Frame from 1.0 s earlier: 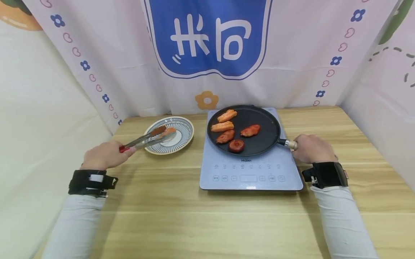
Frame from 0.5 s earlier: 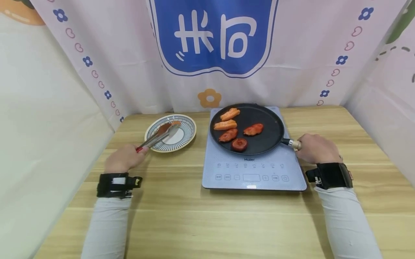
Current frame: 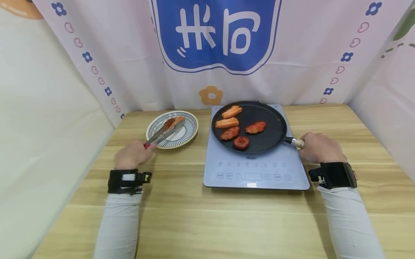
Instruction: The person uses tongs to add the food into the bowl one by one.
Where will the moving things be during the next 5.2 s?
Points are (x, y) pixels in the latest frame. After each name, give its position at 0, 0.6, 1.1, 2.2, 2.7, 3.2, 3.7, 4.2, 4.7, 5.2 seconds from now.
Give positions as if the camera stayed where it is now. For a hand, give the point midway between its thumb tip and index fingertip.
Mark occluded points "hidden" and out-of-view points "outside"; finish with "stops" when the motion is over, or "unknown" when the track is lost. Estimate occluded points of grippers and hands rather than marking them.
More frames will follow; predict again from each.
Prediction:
metal tongs with red handle: (161, 135) (161, 134) (162, 133) (160, 133) (160, 132) (159, 131) (159, 131) (160, 129) (159, 127) (159, 125)
orange pork belly slice: (177, 121) (179, 119) (179, 119) (180, 116) (179, 116) (179, 116) (179, 115) (180, 114) (180, 111) (181, 108)
left hand: (144, 152) (143, 150) (142, 150) (141, 149) (140, 148) (139, 147) (139, 147) (139, 146) (140, 143) (139, 141)

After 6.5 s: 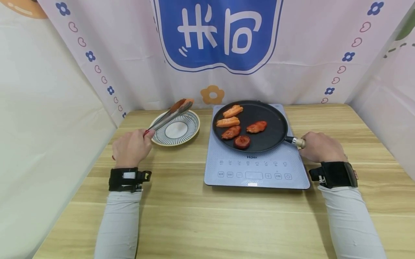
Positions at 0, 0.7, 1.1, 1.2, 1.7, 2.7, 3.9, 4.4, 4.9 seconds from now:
metal tongs with red handle: (164, 120) (166, 119) (167, 118) (167, 118) (171, 117) (179, 115) (193, 112) (204, 111) (218, 114)
orange pork belly slice: (187, 103) (190, 101) (192, 100) (192, 99) (196, 98) (207, 96) (223, 95) (234, 95) (247, 100)
left hand: (144, 137) (146, 137) (147, 136) (147, 135) (148, 135) (157, 133) (169, 130) (178, 128) (190, 128)

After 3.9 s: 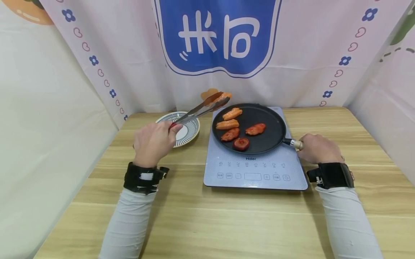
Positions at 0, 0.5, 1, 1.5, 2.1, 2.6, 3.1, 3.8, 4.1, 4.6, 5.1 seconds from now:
metal tongs with red handle: (193, 114) (203, 113) (217, 116) (221, 117) (225, 122) (228, 122) (231, 123) (231, 123) (231, 123) (229, 120) (223, 119)
orange pork belly slice: (222, 97) (233, 97) (246, 102) (249, 106) (250, 113) (250, 116) (250, 117) stops
left hand: (170, 131) (178, 129) (190, 129) (194, 131) (199, 134) (203, 134) (206, 133) (208, 136) (209, 136) (207, 134) (201, 134)

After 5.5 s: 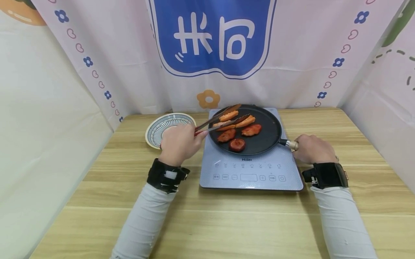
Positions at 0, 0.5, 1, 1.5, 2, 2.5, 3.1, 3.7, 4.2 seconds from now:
metal tongs with red handle: (216, 123) (210, 126) (193, 122) (178, 124) (168, 125) (162, 127) (160, 130) (159, 132) hidden
left hand: (193, 137) (189, 141) (173, 139) (160, 140) (151, 142) (147, 143) (142, 146) (143, 149) unknown

